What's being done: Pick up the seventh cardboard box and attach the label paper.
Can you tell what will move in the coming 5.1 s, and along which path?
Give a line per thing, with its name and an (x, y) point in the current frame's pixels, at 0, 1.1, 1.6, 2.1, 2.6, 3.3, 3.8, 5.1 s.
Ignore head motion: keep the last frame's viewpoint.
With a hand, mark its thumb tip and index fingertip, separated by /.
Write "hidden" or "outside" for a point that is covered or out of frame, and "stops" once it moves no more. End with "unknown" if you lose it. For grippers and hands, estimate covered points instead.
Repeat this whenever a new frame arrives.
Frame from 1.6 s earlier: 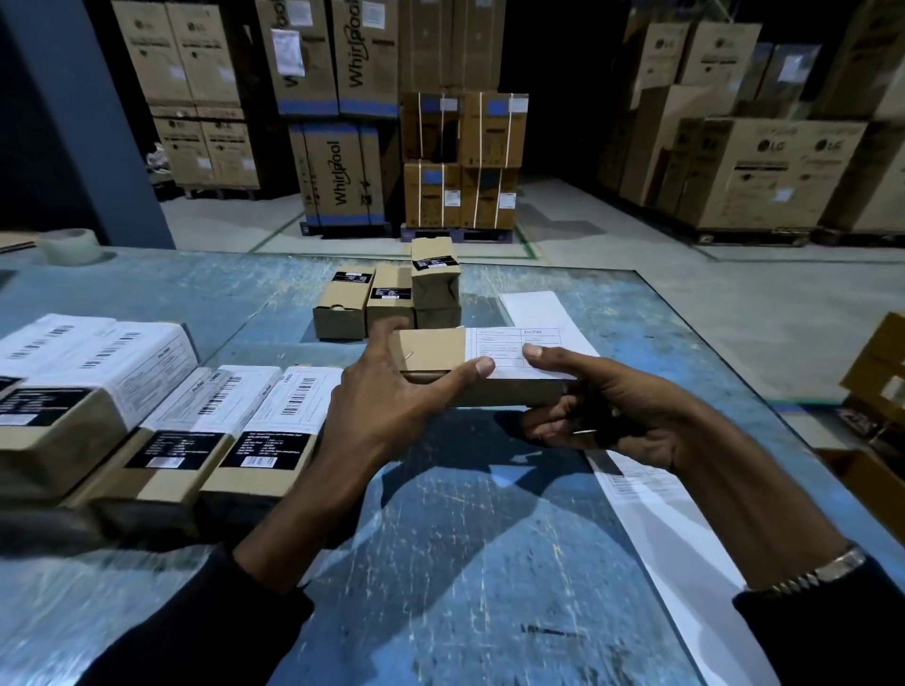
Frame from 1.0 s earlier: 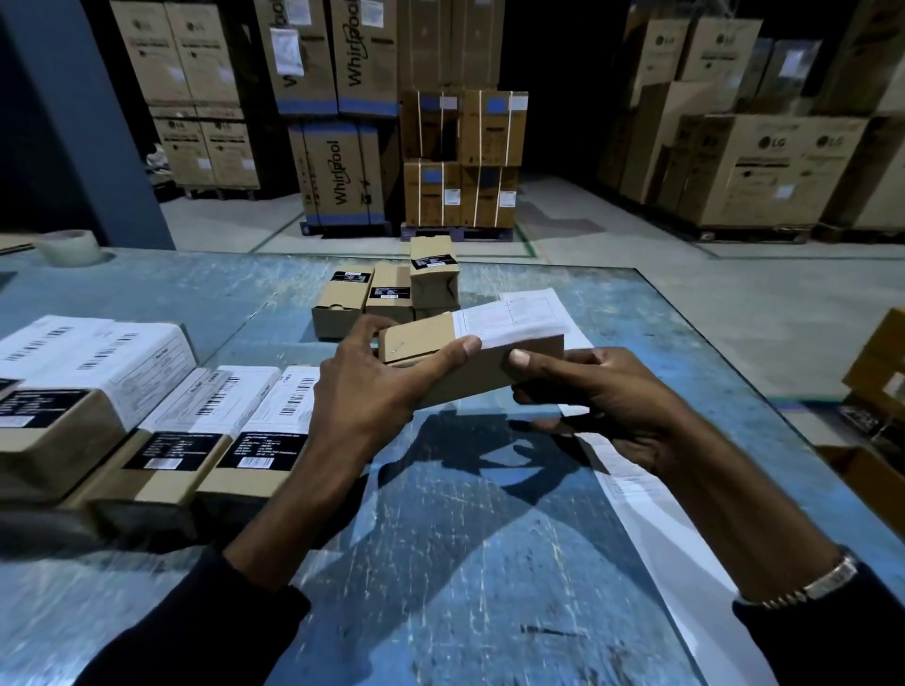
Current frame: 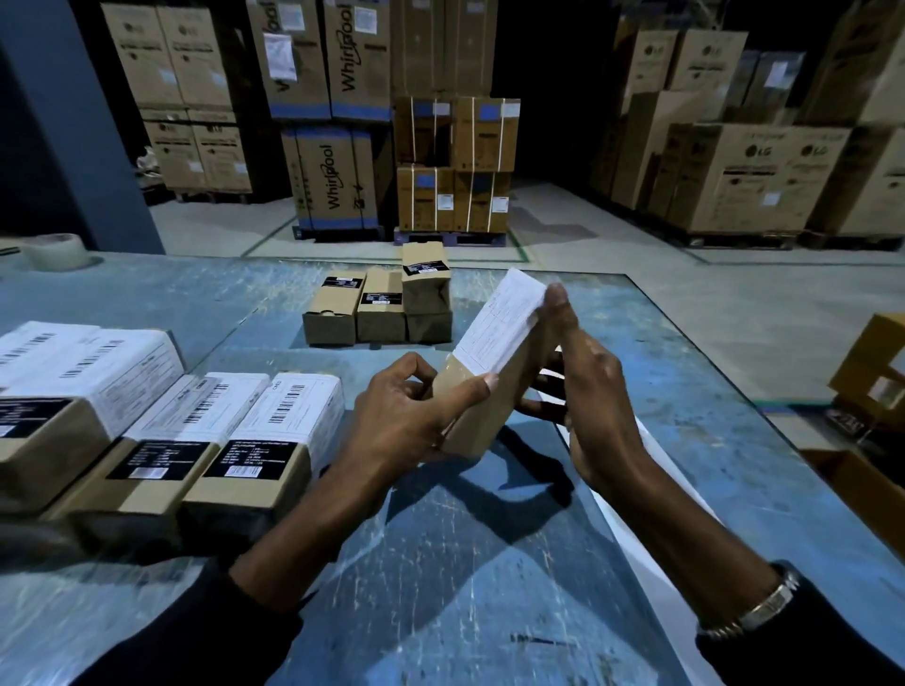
small cardboard box with white shipping label: (495, 362) (503, 385) (509, 415) (501, 414) (505, 413) (495, 403) (515, 402) (508, 409)
left hand: (492, 377)/(451, 390) (539, 426)/(485, 370) (498, 364)/(482, 309) (477, 359)/(493, 317) (481, 325)/(475, 301) (545, 379)/(455, 294) (499, 365)/(475, 303) (502, 347)/(505, 320)
right hand: (558, 292)/(527, 323) (492, 360)/(506, 320) (508, 368)/(484, 319) (501, 359)/(487, 332) (518, 342)/(474, 313) (560, 342)/(500, 305) (531, 372)/(495, 327) (511, 360)/(485, 321)

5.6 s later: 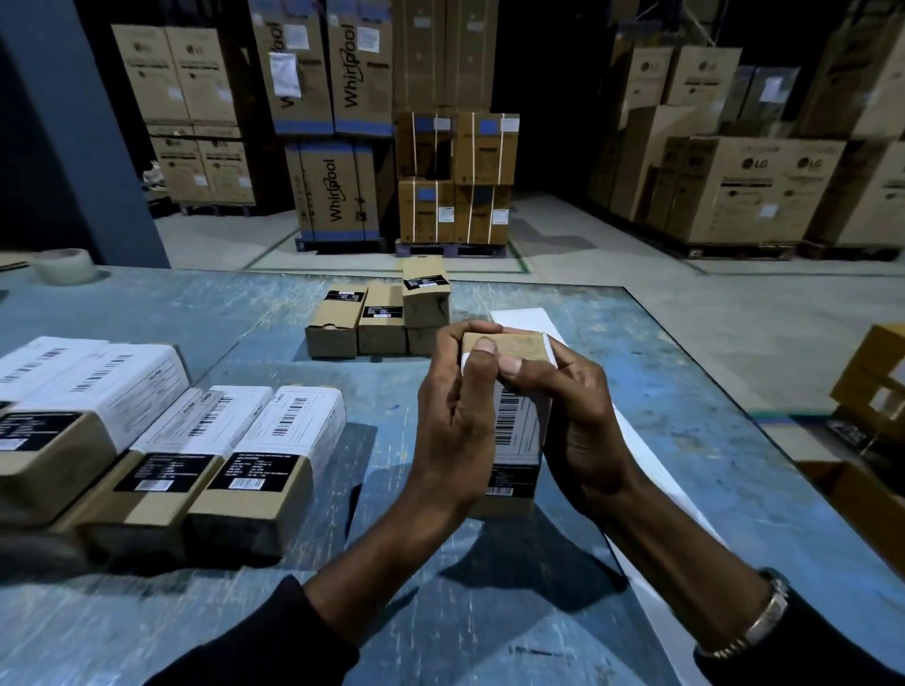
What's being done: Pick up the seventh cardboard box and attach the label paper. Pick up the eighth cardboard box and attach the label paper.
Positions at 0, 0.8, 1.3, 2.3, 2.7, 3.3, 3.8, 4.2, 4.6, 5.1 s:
small cardboard box with white shipping label: (509, 424) (508, 420) (512, 420) (518, 420) (514, 425) (497, 389) (449, 388) (192, 390) (162, 418) (162, 425)
left hand: (486, 340)/(500, 330) (455, 337)/(500, 340) (486, 347)/(501, 335) (462, 328)/(504, 347) (456, 331)/(502, 341) (525, 443)/(470, 361) (482, 440)/(420, 355) (227, 437)/(174, 369) (179, 454)/(135, 400) (215, 435)/(171, 378)
right hand: (507, 362)/(487, 340) (560, 327)/(479, 355) (555, 327)/(503, 363) (543, 328)/(493, 355) (528, 319)/(476, 339) (516, 327)/(510, 324) (497, 356)/(491, 339) (467, 395)/(455, 380) (466, 405)/(449, 400) (467, 404)/(452, 417)

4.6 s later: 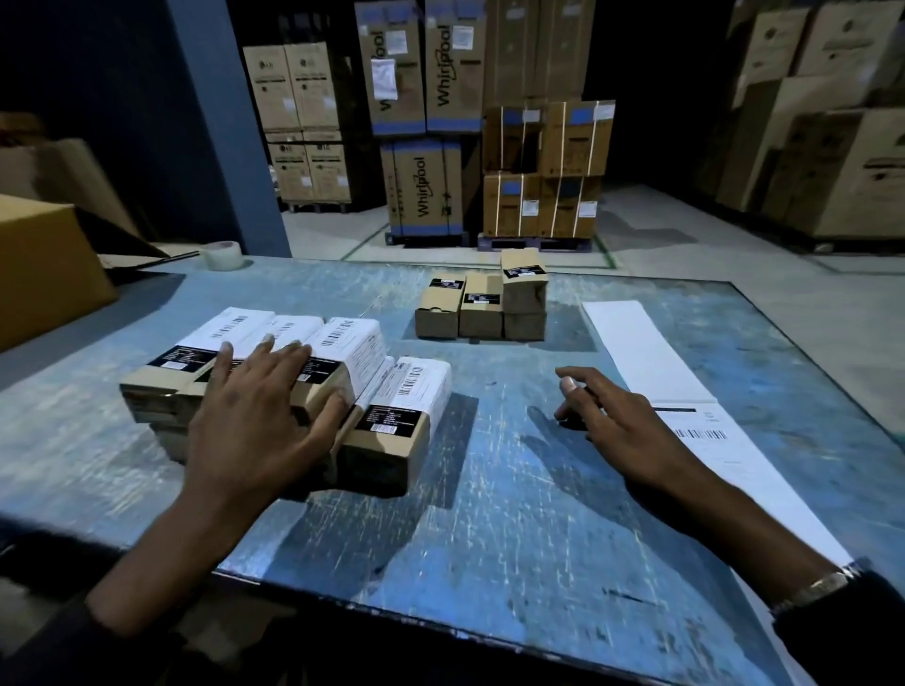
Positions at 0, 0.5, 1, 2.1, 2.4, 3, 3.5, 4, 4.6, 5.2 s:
small cardboard box with black sticker: (523, 280) (523, 280) (531, 273) (585, 431) (585, 453) (572, 460) (556, 458) stops
white shipping label with barcode: (707, 443) (707, 443) (707, 443) (707, 443) (707, 443) (707, 443) (707, 443) (747, 502) (743, 499) (742, 507)
long white label backing strip: (707, 446) (707, 446) (707, 446) (707, 446) (707, 446) (707, 446) (770, 516) (793, 563) (776, 549) (766, 556)
left hand: (343, 398)/(304, 357) (367, 386)/(331, 341) (576, 295)/(521, 273) (595, 493)/(568, 406) (552, 481)/(536, 397) (580, 479)/(533, 391) (788, 623)/(770, 531) (792, 578)/(751, 563) (776, 605)/(756, 565) (762, 612)/(767, 567)
right hand: (569, 381)/(551, 377) (570, 380)/(554, 392) (605, 377)/(612, 361) (628, 335)/(612, 376) (629, 414)/(653, 434) (641, 424)/(651, 448) (747, 536)/(714, 491) (798, 570)/(774, 547) (789, 573)/(779, 558) (776, 547)/(778, 552)

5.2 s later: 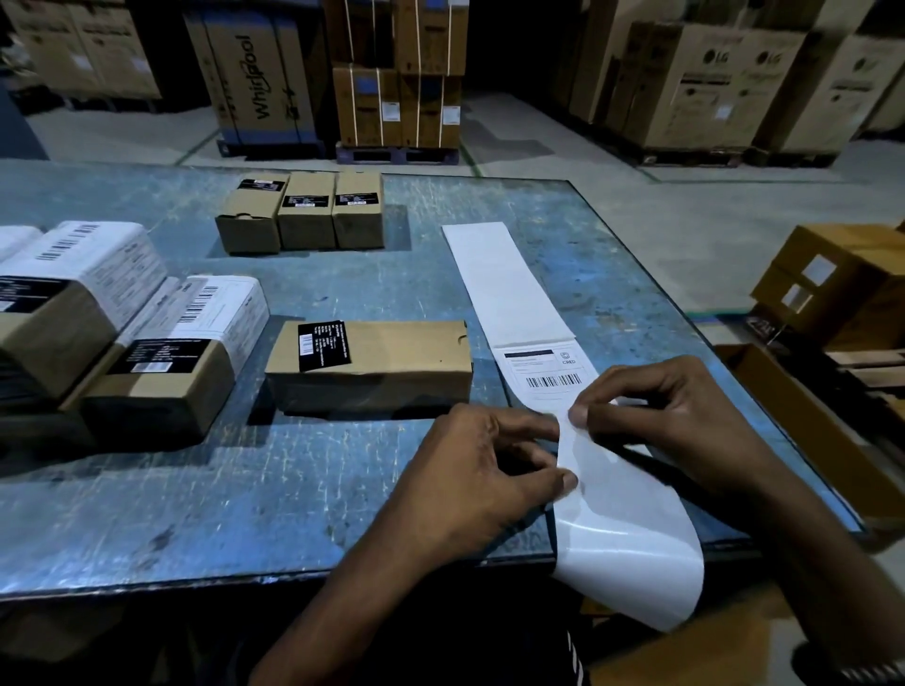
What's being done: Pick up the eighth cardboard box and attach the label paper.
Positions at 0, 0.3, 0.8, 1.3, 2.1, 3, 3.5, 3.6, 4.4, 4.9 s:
white shipping label with barcode: (556, 385) (563, 376) (567, 381) (579, 345) (585, 277) (446, 232) (400, 268) (408, 262) (427, 311) (422, 320)
long white label backing strip: (568, 424) (574, 420) (581, 420) (597, 412) (598, 397) (547, 378) stops
left hand: (564, 474)/(569, 434) (575, 463)/(569, 433) (572, 424)/(523, 424) (573, 430)/(561, 395) (572, 430)/(581, 408) (388, 207)/(393, 244) (341, 203)/(325, 180) (350, 198)/(333, 173) (354, 220)/(317, 177) (374, 384)/(370, 420)
right hand: (578, 414)/(579, 419) (587, 384)/(588, 395) (583, 375)/(587, 386) (583, 301)/(588, 310) (629, 215)/(626, 216) (502, 231)/(507, 224) (438, 325)/(434, 189) (471, 225)/(462, 169) (458, 230)/(471, 252) (464, 237)/(469, 252)

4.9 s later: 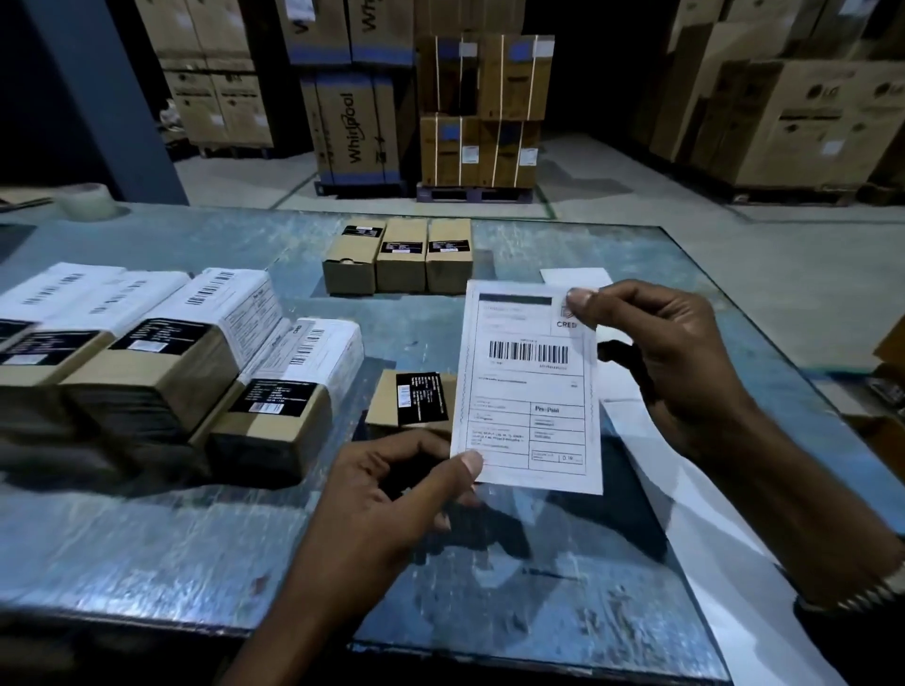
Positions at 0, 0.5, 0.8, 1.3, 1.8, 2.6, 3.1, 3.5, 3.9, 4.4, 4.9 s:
small cardboard box with black sticker: (441, 413) (441, 413) (441, 413) (441, 413) (441, 413) (441, 413) (441, 413) (441, 413) (468, 416) (488, 383) (529, 343)
white shipping label with barcode: (527, 386) (534, 421) (518, 426) (510, 430) (510, 429) (508, 438) (505, 441) (503, 447) (510, 437) (527, 404) (562, 379)
left hand: (478, 453)/(472, 492) (487, 480)/(487, 534) (459, 461)/(457, 529) (446, 463)/(455, 522) (446, 466)/(458, 521) (457, 477)/(465, 515) (471, 470)/(468, 508) (451, 445)/(466, 526) (437, 466)/(437, 376) (471, 425)/(465, 348) (514, 381)/(473, 264)
right hand: (575, 301)/(580, 317) (554, 340)/(553, 353) (540, 350)/(545, 368) (534, 358)/(539, 375) (535, 357)/(539, 375) (535, 369)/(541, 388) (546, 337)/(549, 384) (569, 470)/(534, 409) (574, 456)/(543, 365) (559, 392)/(536, 344) (579, 314)/(558, 330)

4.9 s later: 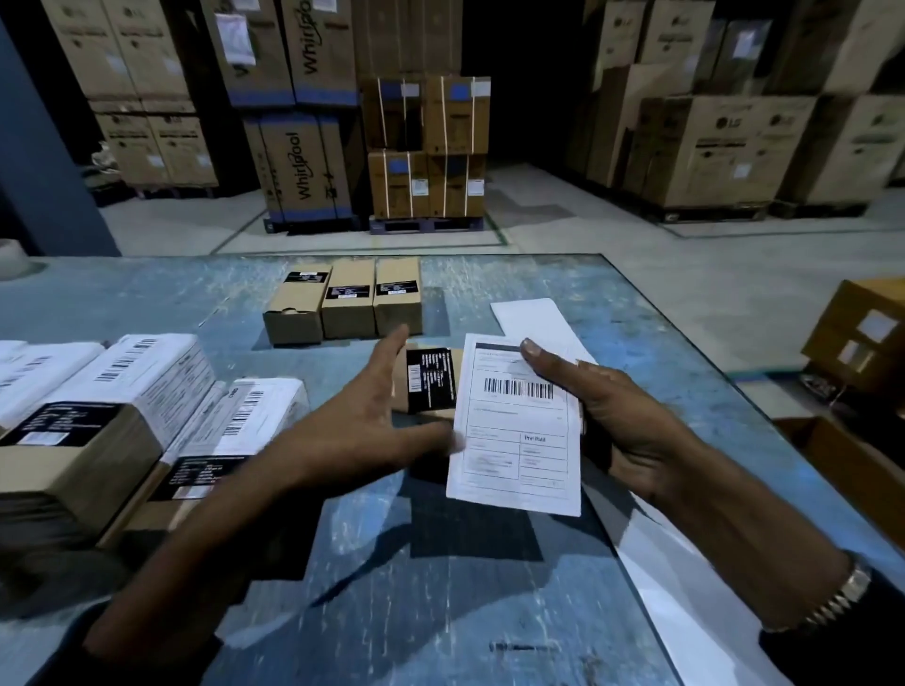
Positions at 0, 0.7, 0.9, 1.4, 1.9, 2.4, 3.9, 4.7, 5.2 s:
small cardboard box with black sticker: (481, 388) (463, 406) (476, 414) (413, 482) (406, 493) (404, 506) (465, 397) (461, 367) (456, 351)
white shipping label with barcode: (516, 423) (494, 441) (532, 441) (480, 469) (466, 470) (451, 435) (520, 400) (504, 386) (505, 367)
left hand: (465, 434)/(416, 313) (490, 386)/(408, 354) (452, 350)/(423, 373) (446, 525)/(407, 474) (454, 533)/(404, 488) (447, 535)/(401, 493) (437, 461)/(386, 340) (444, 343)/(412, 325) (454, 343)/(412, 325)
right hand: (526, 358)/(509, 372) (493, 421)/(476, 391) (515, 368)/(492, 390) (499, 375)/(499, 359) (461, 453)/(454, 383) (434, 488)/(396, 438) (538, 340)/(512, 350) (533, 337)/(521, 349) (536, 339)/(539, 292)

